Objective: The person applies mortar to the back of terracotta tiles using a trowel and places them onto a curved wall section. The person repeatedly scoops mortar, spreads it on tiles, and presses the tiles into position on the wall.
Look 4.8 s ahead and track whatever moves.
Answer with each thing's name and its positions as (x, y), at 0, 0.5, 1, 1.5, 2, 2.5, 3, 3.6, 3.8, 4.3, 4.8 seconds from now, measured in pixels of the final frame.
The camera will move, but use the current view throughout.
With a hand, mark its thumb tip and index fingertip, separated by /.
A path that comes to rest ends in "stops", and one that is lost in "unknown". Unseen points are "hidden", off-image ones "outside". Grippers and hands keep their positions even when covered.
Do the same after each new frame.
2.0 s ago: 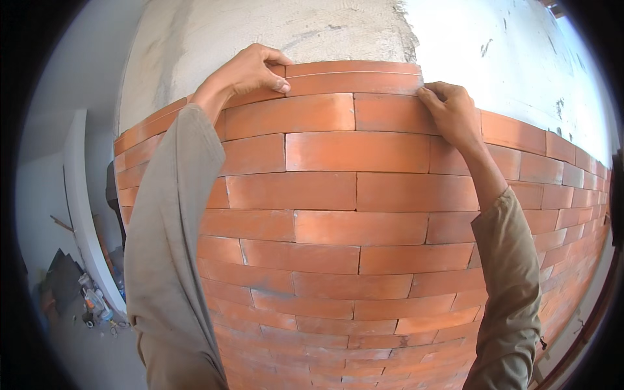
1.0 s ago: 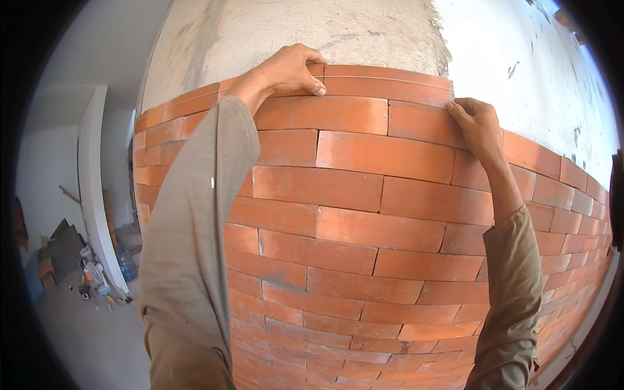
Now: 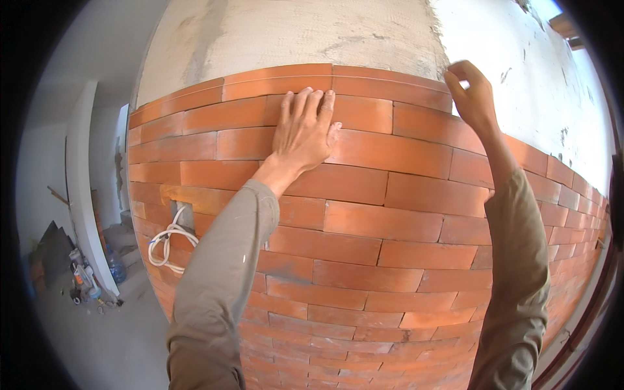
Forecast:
terracotta tile: (393, 86) (392, 87) (392, 87) (391, 86) (393, 86) (399, 50) (403, 255) outside outside outside hidden
left hand: (335, 124)/(331, 94) (334, 123)/(329, 94) (336, 124)/(332, 95) (338, 123)/(332, 94) (340, 124)/(332, 94) (344, 125)/(331, 94) (333, 328)/(340, 297) outside outside outside unknown
right hand: (448, 73)/(450, 70) (409, 73)/(413, 73) (402, 75)/(405, 76) (402, 75)/(406, 77) (403, 74)/(409, 77) (432, 48)/(432, 47) (457, 248)/(456, 244) outside outside outside outside

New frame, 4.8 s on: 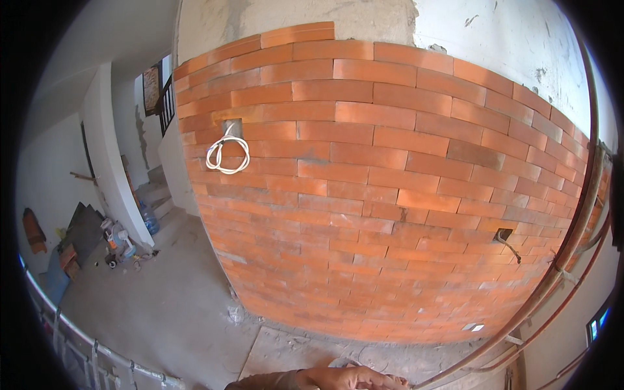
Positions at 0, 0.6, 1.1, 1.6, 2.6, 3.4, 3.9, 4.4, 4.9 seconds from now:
terracotta tile: hidden hidden hidden (366, 389) (273, 380) (264, 385) (257, 387) (288, 386) (304, 376)
wooden-handled trowel: hidden hidden hidden (432, 323) (347, 343) (333, 341) (329, 343) (334, 337) (339, 340)
left hand: (366, 388)/outside outside (419, 362)/(435, 340) (416, 372)/(420, 327) (266, 381)/(261, 385) (253, 384)/(249, 389) (248, 387)/outside (277, 387)/outside (298, 378)/(296, 382)
right hand: (378, 383)/(379, 379) outside/(385, 389) (382, 389)/(384, 387) outside outside/(337, 389) (350, 380)/(352, 380) (338, 384)/(342, 386) (334, 382)/(335, 382) (337, 383)/(336, 383)

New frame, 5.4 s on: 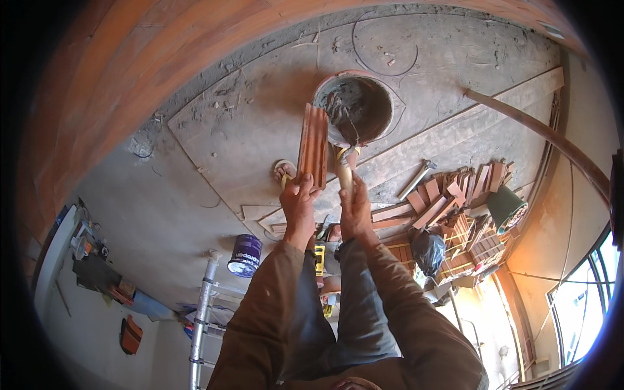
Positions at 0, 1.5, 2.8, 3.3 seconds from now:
terracotta tile: (313, 148) (293, 176) (338, 119) (300, 117)
wooden-handled trowel: (348, 148) (326, 135) (364, 171) (374, 168)
left hand: (307, 175)/(308, 172) (278, 209)/(281, 206) (324, 145)/(326, 143) (286, 148)/(287, 142)
right hand: (343, 191)/(355, 174) (349, 125)/(354, 126) (343, 205)/(357, 192) (368, 206)/(376, 190)

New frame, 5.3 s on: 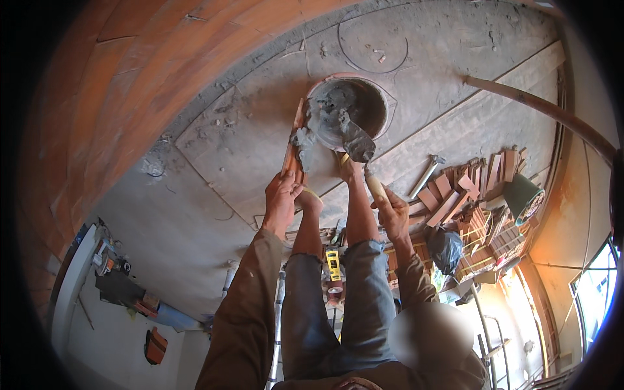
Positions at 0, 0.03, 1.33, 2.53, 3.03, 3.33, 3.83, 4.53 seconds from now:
terracotta tile: (297, 142) (298, 143) (285, 168) (306, 125) (301, 139) (298, 145) (297, 153) (315, 150)
wooden-handled trowel: (366, 164) (365, 166) (338, 132) (350, 195) (364, 150) (366, 136) (365, 147) (363, 167)
left hand: (291, 171)/(293, 167) (292, 171)/(293, 167) (272, 197)/(279, 190) (290, 153)/(295, 146) (279, 175)/(286, 165) (276, 183)/(281, 172) (270, 184)/(275, 176) (291, 183)/(300, 172)
right hand: (380, 195)/(377, 185) (378, 199)/(377, 187) (346, 141)/(345, 141) (367, 228)/(370, 213) (371, 183)/(375, 173) (377, 164)/(378, 157) (388, 172)/(382, 170) (366, 205)/(376, 188)

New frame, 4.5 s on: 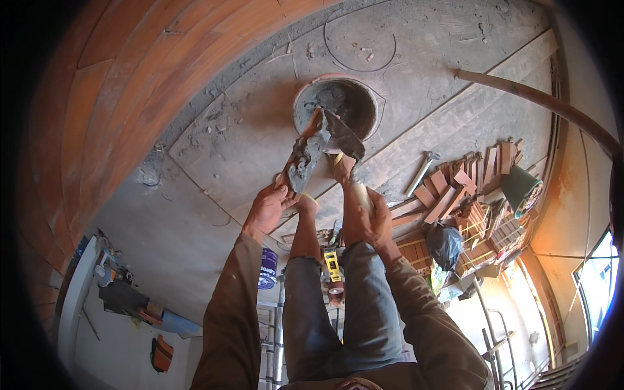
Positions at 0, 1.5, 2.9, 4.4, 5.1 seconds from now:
terracotta tile: (305, 153) (325, 188) hidden hidden hidden
left hand: (283, 188)/(292, 176) (268, 246)/(283, 227) unknown
right hand: (359, 206)/(368, 189) (412, 140)/(390, 137) unknown

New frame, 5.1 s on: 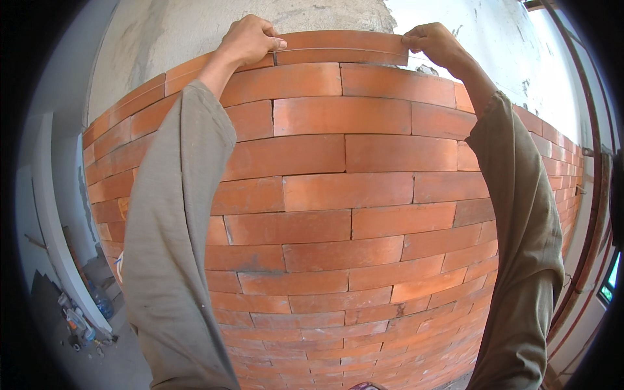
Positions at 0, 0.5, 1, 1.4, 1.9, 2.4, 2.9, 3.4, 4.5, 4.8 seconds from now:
left hand: (284, 43)/(274, 42) (282, 39)/(277, 36) (276, 40)/(273, 36) (278, 59)/(273, 39) (269, 61)/(274, 40) (277, 32)/(266, 41) (280, 37)/(269, 42) (276, 34)/(268, 39) (279, 61)/(282, 40) (275, 62)/(278, 44)
right hand: (404, 40)/(406, 42) (400, 44)/(404, 47) (397, 42)/(401, 42) (411, 48)/(407, 39) (401, 58)/(406, 59) (401, 54)/(406, 62) (401, 54)/(408, 61) (403, 55)/(407, 59) (397, 61)/(402, 62) (397, 61)/(403, 61)

